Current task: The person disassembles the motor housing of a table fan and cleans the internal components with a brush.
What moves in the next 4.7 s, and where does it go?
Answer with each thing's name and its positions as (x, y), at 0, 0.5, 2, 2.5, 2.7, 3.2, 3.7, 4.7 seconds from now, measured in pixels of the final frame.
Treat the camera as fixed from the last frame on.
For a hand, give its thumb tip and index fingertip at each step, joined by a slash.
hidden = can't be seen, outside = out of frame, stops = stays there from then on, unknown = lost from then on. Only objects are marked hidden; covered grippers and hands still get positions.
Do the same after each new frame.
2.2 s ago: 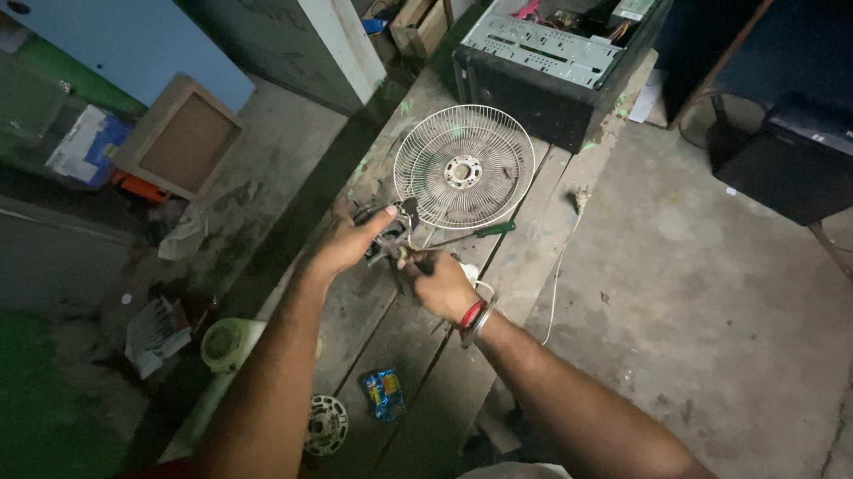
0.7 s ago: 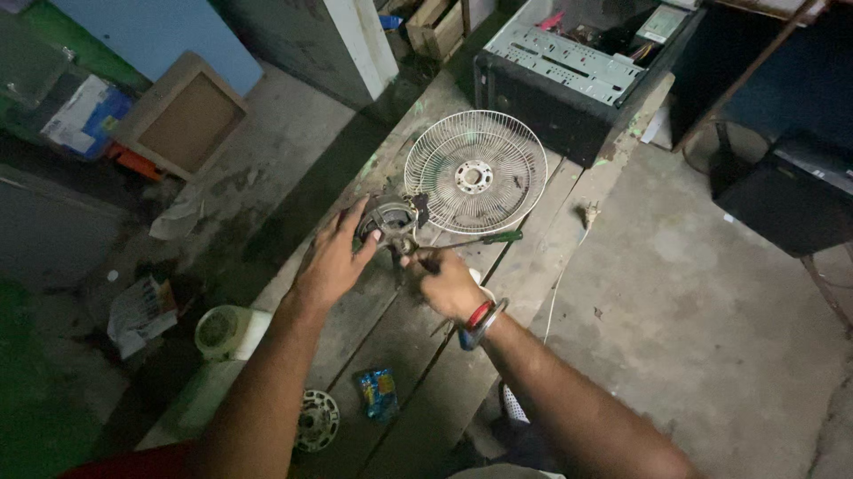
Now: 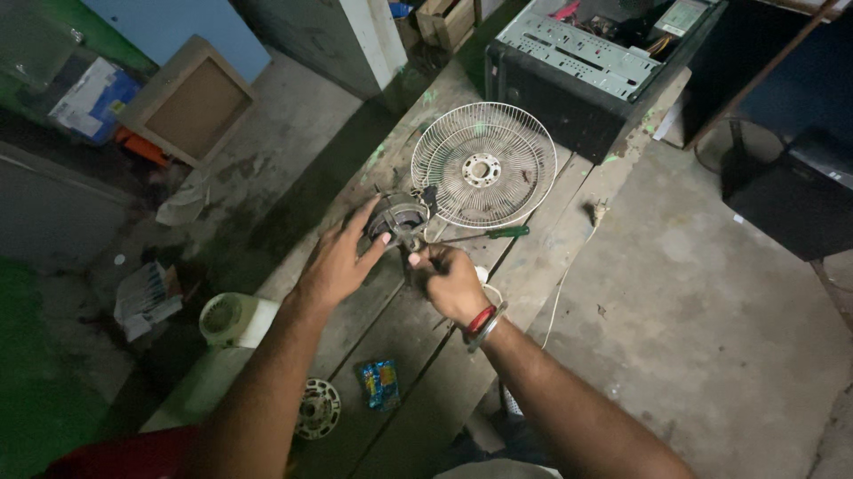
table fan motor assembly with white stand: (401, 221) (409, 232) (389, 294) (387, 292) (388, 289) (371, 287) (351, 253) (314, 242)
left hand: (386, 237)/(372, 195) (395, 251)/(388, 202) (395, 332)/(380, 255) (390, 328)/(386, 262) (392, 326)/(386, 259) (360, 324)/(375, 248) (335, 278)/(355, 213) (315, 268)/(305, 208)
right hand: (412, 258)/(416, 273) (418, 273)/(417, 282) (401, 269)/(413, 282) (404, 264)/(423, 279) (408, 261)/(425, 279) (392, 278)/(411, 300) (369, 286)/(363, 280) (323, 268)/(333, 248)

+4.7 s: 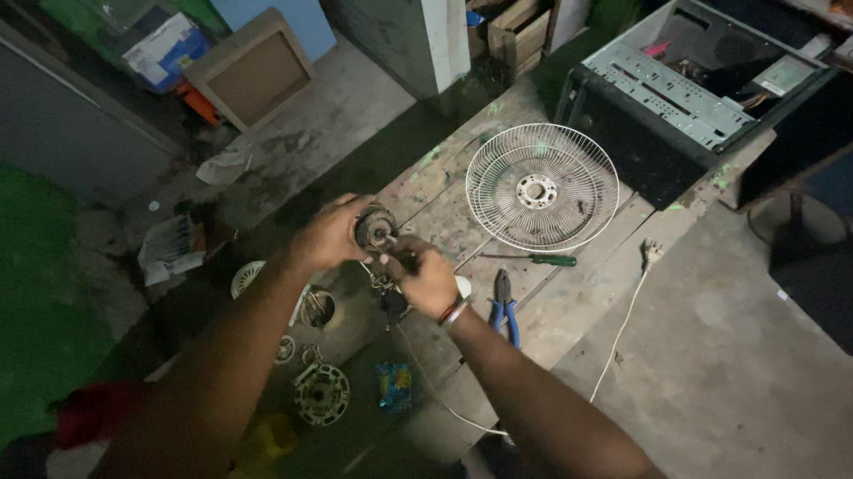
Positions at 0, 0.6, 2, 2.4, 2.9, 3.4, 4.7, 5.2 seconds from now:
table fan motor assembly with white stand: (377, 233) (382, 238) (393, 258) (390, 267) (402, 279) (403, 280) (424, 280) (506, 269)
left hand: (371, 259)/(373, 197) (372, 262)/(374, 202) (392, 277)/(386, 210) (395, 281)/(381, 234) (388, 314)/(398, 250) (395, 301)/(410, 243) (401, 301)/(437, 231) (453, 275)/(458, 221)
right hand: (384, 260)/(395, 242) (383, 269)/(384, 258) (407, 268)/(406, 276) (408, 272)/(410, 279) (407, 276)/(412, 288) (407, 289)/(403, 293) (442, 286)/(440, 299) (536, 289)/(524, 296)

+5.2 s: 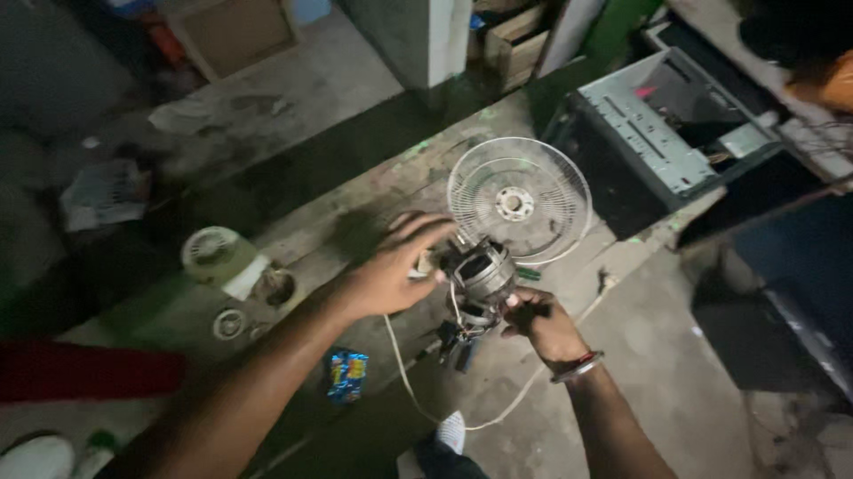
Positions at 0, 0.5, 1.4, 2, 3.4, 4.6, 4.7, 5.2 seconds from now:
table fan motor assembly with white stand: (482, 275) (490, 294) (488, 297) (467, 290) (397, 245) (398, 224) (399, 223) (408, 227)
left hand: (440, 274)/(457, 222) (461, 279)/(470, 261) (466, 287)/(468, 273) (467, 328)/(466, 232) (400, 279)/(395, 218) (393, 248)/(405, 177) (394, 250)/(408, 182) (389, 246)/(416, 185)
right hand: (508, 299)/(496, 304) (510, 313)/(498, 306) (505, 312)/(493, 308) (495, 293)/(485, 296) (446, 238)/(446, 245) (425, 248)/(408, 238) (424, 252)/(411, 240) (430, 291)/(449, 248)

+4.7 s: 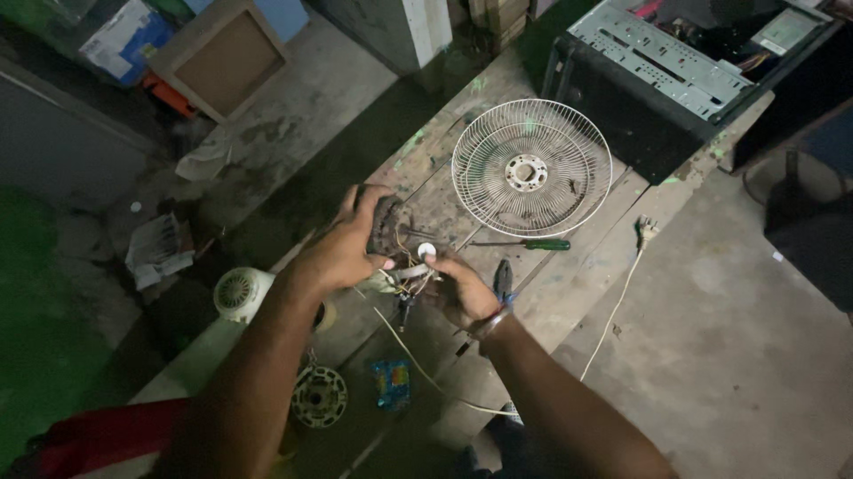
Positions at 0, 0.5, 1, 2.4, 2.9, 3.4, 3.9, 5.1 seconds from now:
table fan motor assembly with white stand: (393, 236) (395, 238) (366, 243) (309, 257) (342, 239) (324, 257) (329, 256) (354, 257)
left hand: (391, 267)/(389, 192) (384, 265)/(398, 193) (346, 191)/(374, 198) (308, 226)/(317, 220) (328, 205)/(350, 200) (343, 229)/(349, 221) (341, 214)/(348, 213) (361, 225)/(384, 244)
right hand: (428, 259)/(415, 245) (439, 302)/(452, 250) (383, 315)/(411, 277) (435, 264)/(426, 234) (455, 273)/(461, 250) (390, 298)/(404, 262) (379, 278)/(395, 240) (483, 267)/(477, 225)

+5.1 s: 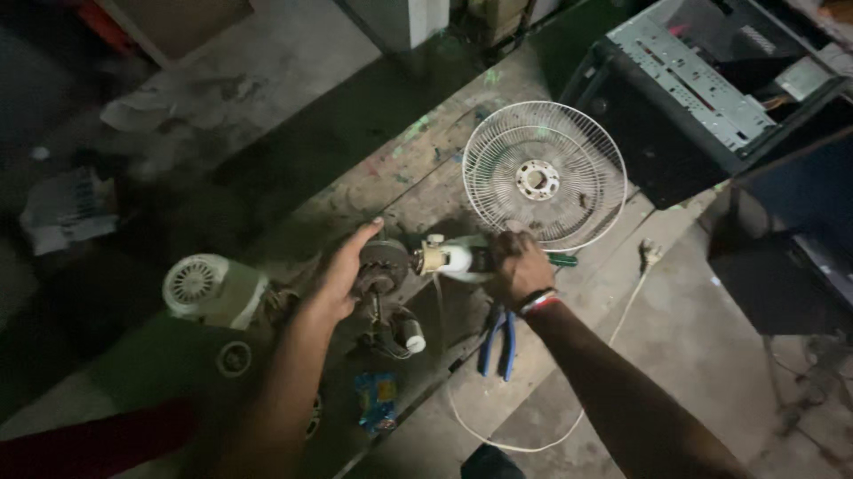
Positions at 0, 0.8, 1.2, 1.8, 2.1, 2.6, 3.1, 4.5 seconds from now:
table fan motor assembly with white stand: (386, 269) (392, 284) (365, 358) stops
blue toothbrush: hidden hidden hidden hidden hidden hidden (61, 442) (641, 463)
left hand: (376, 223)/(395, 247) (373, 248)/(372, 262) (363, 288)/(357, 274) outside (114, 383)/(81, 364) (180, 362)/(146, 346) (33, 422)/outside outside/(612, 459)
right hand: (489, 282)/(490, 237) (509, 283)/(511, 249) (467, 336)/(470, 287) (276, 438)/(261, 409) (79, 478)/(42, 455) (13, 467)/(30, 421) (105, 405)/(124, 389) outside/(626, 426)

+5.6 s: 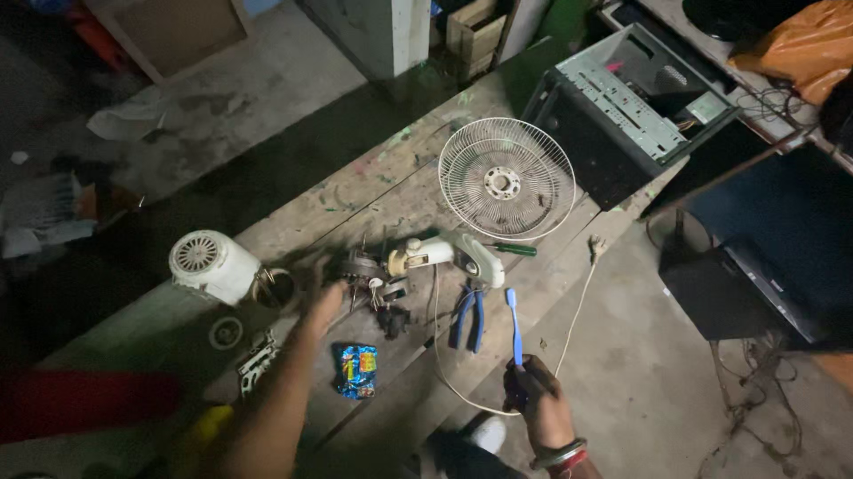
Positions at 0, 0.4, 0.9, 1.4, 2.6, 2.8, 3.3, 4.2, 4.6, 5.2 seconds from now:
table fan motor assembly with white stand: (367, 273) (370, 275) (417, 261) (547, 250) (677, 223) (684, 220) (688, 223) (692, 233) (673, 236) (672, 242)
blue toothbrush: (516, 335) (491, 332) (473, 283) (547, 235) (558, 259) (564, 259) (566, 271) (559, 261) (582, 263) (581, 263)
left hand: (343, 284)/(330, 258) (367, 262)/(369, 270) (432, 256)/(410, 254) (495, 231)/(478, 205) (555, 204)/(565, 212) (559, 206)/(570, 216) (564, 211)/(573, 220) (575, 210)/(578, 226) (581, 209)/(577, 228) (587, 213)/(583, 234)
right hand: (521, 368)/(510, 371) (497, 364)/(488, 366) (477, 321)/(466, 309) (527, 261)/(518, 251) (579, 267)/(577, 288) (577, 264)/(577, 287) (574, 270)/(576, 294) (587, 269)/(588, 282) (611, 267)/(616, 271) (605, 267)/(610, 275)

